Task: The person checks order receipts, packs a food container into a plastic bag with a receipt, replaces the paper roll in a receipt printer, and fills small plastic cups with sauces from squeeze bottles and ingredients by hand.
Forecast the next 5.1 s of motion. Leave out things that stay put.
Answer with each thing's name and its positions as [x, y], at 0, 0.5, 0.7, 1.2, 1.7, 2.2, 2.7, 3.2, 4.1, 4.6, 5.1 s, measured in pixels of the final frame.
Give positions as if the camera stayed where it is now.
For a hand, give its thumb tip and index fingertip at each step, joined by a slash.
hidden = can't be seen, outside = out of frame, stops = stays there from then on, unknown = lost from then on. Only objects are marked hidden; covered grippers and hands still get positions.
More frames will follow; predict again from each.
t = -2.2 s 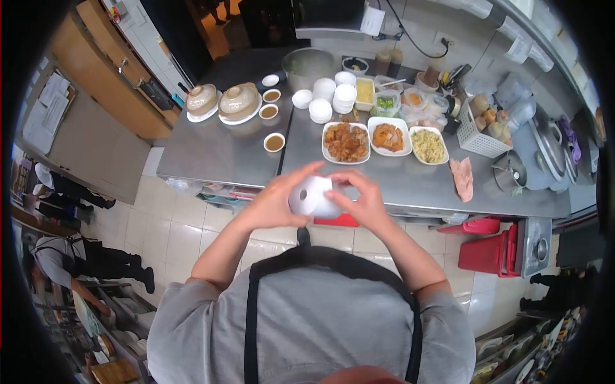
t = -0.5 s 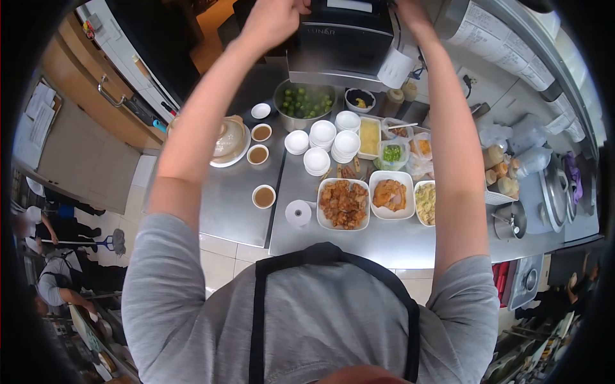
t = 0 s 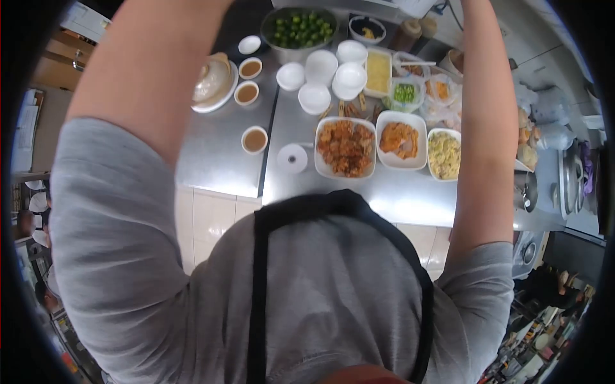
full white paper roll: [292, 158] [292, 160] [287, 154] [292, 142] outside hidden hidden hidden hidden hidden hidden
nearly empty paper roll core: hidden hidden [218, 125] [259, 152] [236, 26] outside outside [271, 5] [252, 22] [223, 213] [138, 235]
strip of blank receipt paper: hidden hidden hidden hidden [328, 138] outside outside outside outside [217, 175] [134, 232]

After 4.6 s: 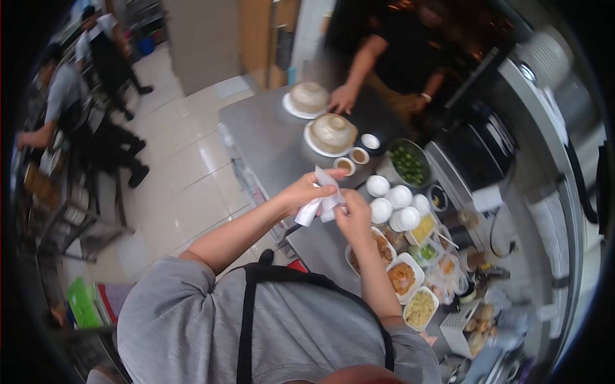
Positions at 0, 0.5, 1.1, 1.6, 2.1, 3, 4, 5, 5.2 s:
nearly empty paper roll core: [307, 213] [190, 145] [152, 71] [143, 59] [138, 53] [112, 33] hidden hidden hidden
strip of blank receipt paper: [330, 192] [191, 139] [153, 70] [143, 59] [137, 53] [109, 35] hidden hidden hidden
left hand: [334, 183]/[341, 170] [197, 142]/[205, 144] [159, 64]/[159, 70] [129, 58]/[130, 62] [138, 51]/[140, 52] [109, 68]/[110, 70] [123, 67]/[122, 70] [158, 87]/[158, 91] [189, 93]/[190, 97]
right hand: [341, 204]/[343, 200] [173, 156]/[170, 137] [143, 80]/[142, 77] [122, 60]/[123, 59] [138, 50]/[135, 47] [110, 35]/[112, 32] [127, 87]/[127, 90] [121, 178]/[119, 181] [141, 196]/[142, 203]

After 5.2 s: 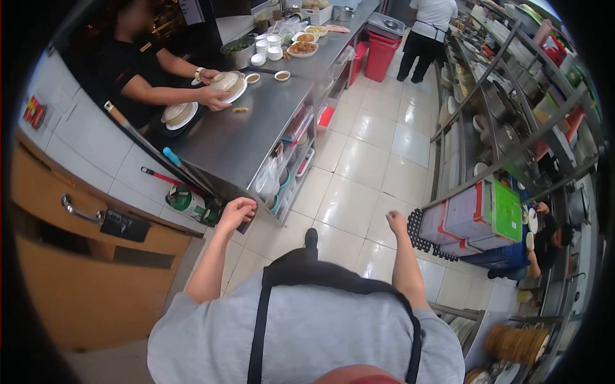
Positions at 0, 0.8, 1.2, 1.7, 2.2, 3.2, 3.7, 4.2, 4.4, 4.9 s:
small wooden clothespin: [240, 109] [276, 53] [290, 34] [294, 12] hidden hidden hidden hidden hidden hidden
left hand: [253, 204]/[258, 202] [248, 100]/[244, 101] [286, 40]/[286, 32] [293, 13]/[291, 11] outside outside outside outside outside [271, 52]/[263, 66]
right hand: [387, 216]/[391, 215] [427, 163]/[430, 165] [370, 59]/[370, 58] [360, 40]/[358, 39] outside outside outside outside outside [327, 2]/[323, 3]

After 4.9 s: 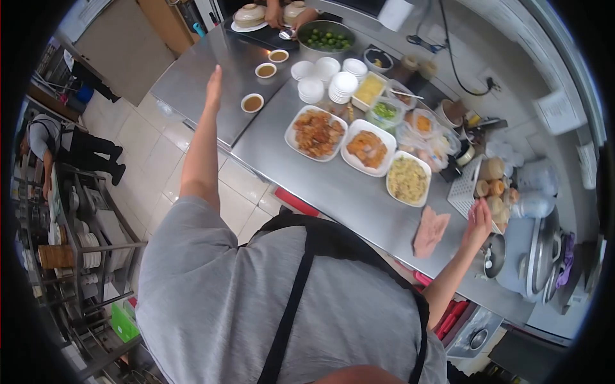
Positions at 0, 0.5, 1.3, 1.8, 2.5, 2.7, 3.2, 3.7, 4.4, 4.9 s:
white cup of brown sauce: [279, 56] [278, 56] [291, 61] stops
white cup of brown sauce: [266, 70] [267, 73] [280, 75] stops
white cup of brown sauce: [252, 103] [252, 103] [252, 103] [267, 90] stops
small white cup for orange sauce: hidden hidden hidden hidden [311, 68] [309, 70] [299, 81] [416, 123] [475, 182] [475, 185]
orange sauce squeeze bottle: hidden hidden hidden hidden [504, 215] [511, 213] [507, 235] [471, 246] [500, 214] [511, 210]
left hand: [221, 64]/[221, 66] [266, 42]/[271, 46] [244, 66]/[240, 66] [261, 72]/[258, 72] [309, 77]/[307, 72] [303, 78]/[302, 74] [291, 77]/[287, 73] [404, 113]/[405, 109] [472, 168]/[470, 169] [474, 170]/[472, 170]
right hand: [482, 203]/[482, 196] [456, 202]/[456, 199] [436, 193]/[436, 190] [441, 200]/[441, 197] [503, 211]/[513, 211] [509, 211]/[524, 213] [512, 261]/[512, 253] [481, 244]/[497, 249] [495, 212]/[503, 191] [503, 207]/[503, 188]

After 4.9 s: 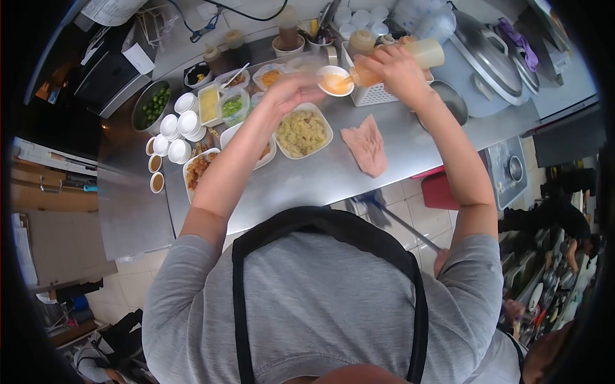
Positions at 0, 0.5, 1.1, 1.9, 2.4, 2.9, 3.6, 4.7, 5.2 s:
small white cup for orange sauce: [335, 82] [343, 81] [250, 115] [167, 175] [167, 173] stops
orange sauce squeeze bottle: [399, 60] [384, 84] [420, 62] [409, 69] stops
dark sauce squeeze bottle: [368, 71] [368, 71] [368, 71] [368, 71] [368, 71] [369, 71] [374, 44] [363, 50] [309, 62]
small white cup for dark sauce: hidden hidden hidden hidden hidden [164, 138] [303, 63] [307, 67] [241, 90]
left hand: [320, 73]/[323, 72] [326, 74]/[331, 75] [234, 115]/[239, 113] [164, 180]/[163, 180] [170, 154]/[168, 156] [158, 145]/[156, 143] [286, 59]/[290, 58] [296, 61]/[300, 62] [226, 90]/[232, 88]
right hand: [385, 68]/[362, 54] [385, 95]/[384, 64] [408, 59]/[420, 55] [407, 46]/[420, 41] [300, 54]/[300, 48] [368, 59]/[372, 57] [365, 49]/[377, 24] [361, 48]/[338, 34] [302, 79]/[300, 50]

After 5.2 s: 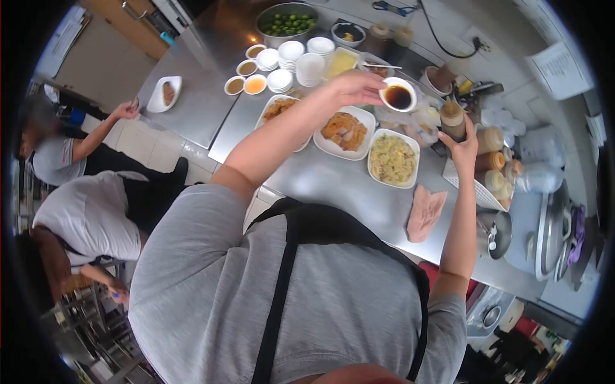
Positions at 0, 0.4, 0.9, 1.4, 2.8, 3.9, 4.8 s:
dark sauce squeeze bottle: [454, 122] [428, 100] [419, 94] [394, 88] [440, 132] hidden hidden
small white cup for dark sauce: [397, 95] [255, 94] [245, 104] stops
small white cup for dark sauce: hidden hidden [279, 79] [277, 73] [390, 119] [304, 89] [313, 88]
left hand: [382, 80]/[384, 82] [244, 88]/[247, 88] [247, 83]/[242, 83] [270, 67]/[269, 63] [382, 108]/[385, 107] [292, 84]/[297, 83] [298, 80]/[301, 81]
right hand: [441, 132]/[459, 110] [412, 108]/[431, 86] [403, 101]/[422, 80] [387, 100]/[399, 69] [434, 139]/[438, 116] [442, 95]/[447, 92] [352, 55]/[355, 55]

